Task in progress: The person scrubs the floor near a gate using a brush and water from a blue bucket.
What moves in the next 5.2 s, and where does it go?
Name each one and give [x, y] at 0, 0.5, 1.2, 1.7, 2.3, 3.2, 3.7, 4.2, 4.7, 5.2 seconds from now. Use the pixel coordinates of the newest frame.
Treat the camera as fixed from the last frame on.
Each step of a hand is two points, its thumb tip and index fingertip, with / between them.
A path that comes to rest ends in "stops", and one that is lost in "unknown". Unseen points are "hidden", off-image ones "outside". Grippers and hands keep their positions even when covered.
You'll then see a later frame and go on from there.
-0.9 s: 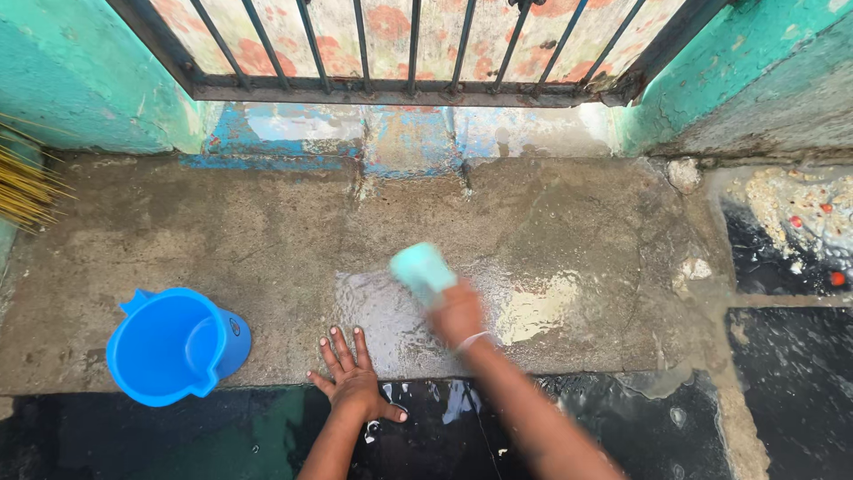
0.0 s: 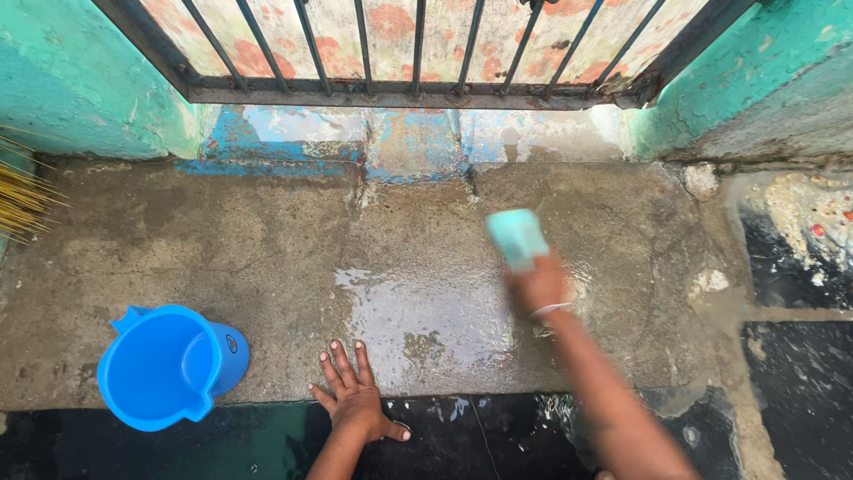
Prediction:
mint green scrub brush: [518, 241] [382, 276] [413, 260] [617, 193] [573, 194] [667, 183] [566, 183] [490, 188] [645, 178] [483, 189]
left hand: [408, 435]/[352, 344] [406, 437]/[350, 344] [409, 437]/[351, 345] [405, 436]/[349, 346] [412, 389]/[349, 341] [427, 344]/[382, 260] stops
right hand: [512, 260]/[522, 258] [390, 302]/[398, 276] [425, 283]/[427, 263] [578, 216]/[600, 204] [560, 223]/[575, 215] [629, 201]/[660, 186] [556, 207]/[571, 192] [486, 213]/[499, 199] [613, 198]/[641, 173] [472, 219]/[476, 178]

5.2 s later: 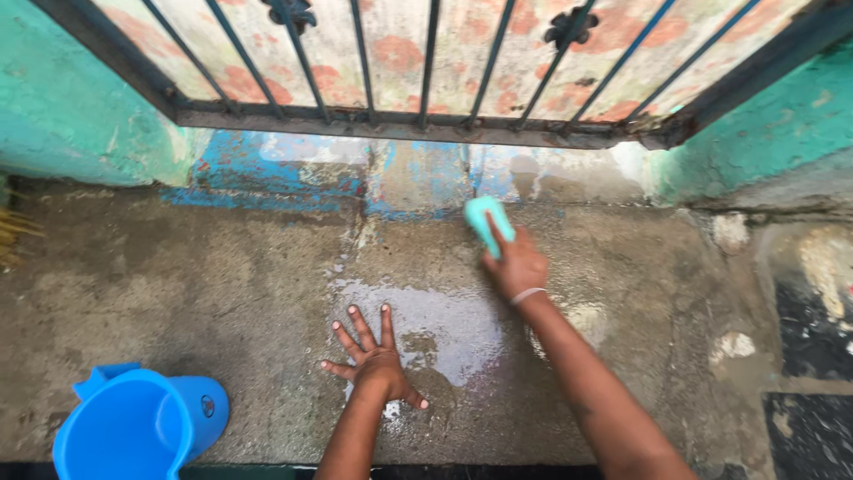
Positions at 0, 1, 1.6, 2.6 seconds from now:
mint green scrub brush: [490, 225] [468, 259] [455, 249] [382, 253]
right hand: [477, 257]/[483, 214] [467, 285]/[471, 244] [454, 284]/[455, 243] [387, 285]/[381, 239]

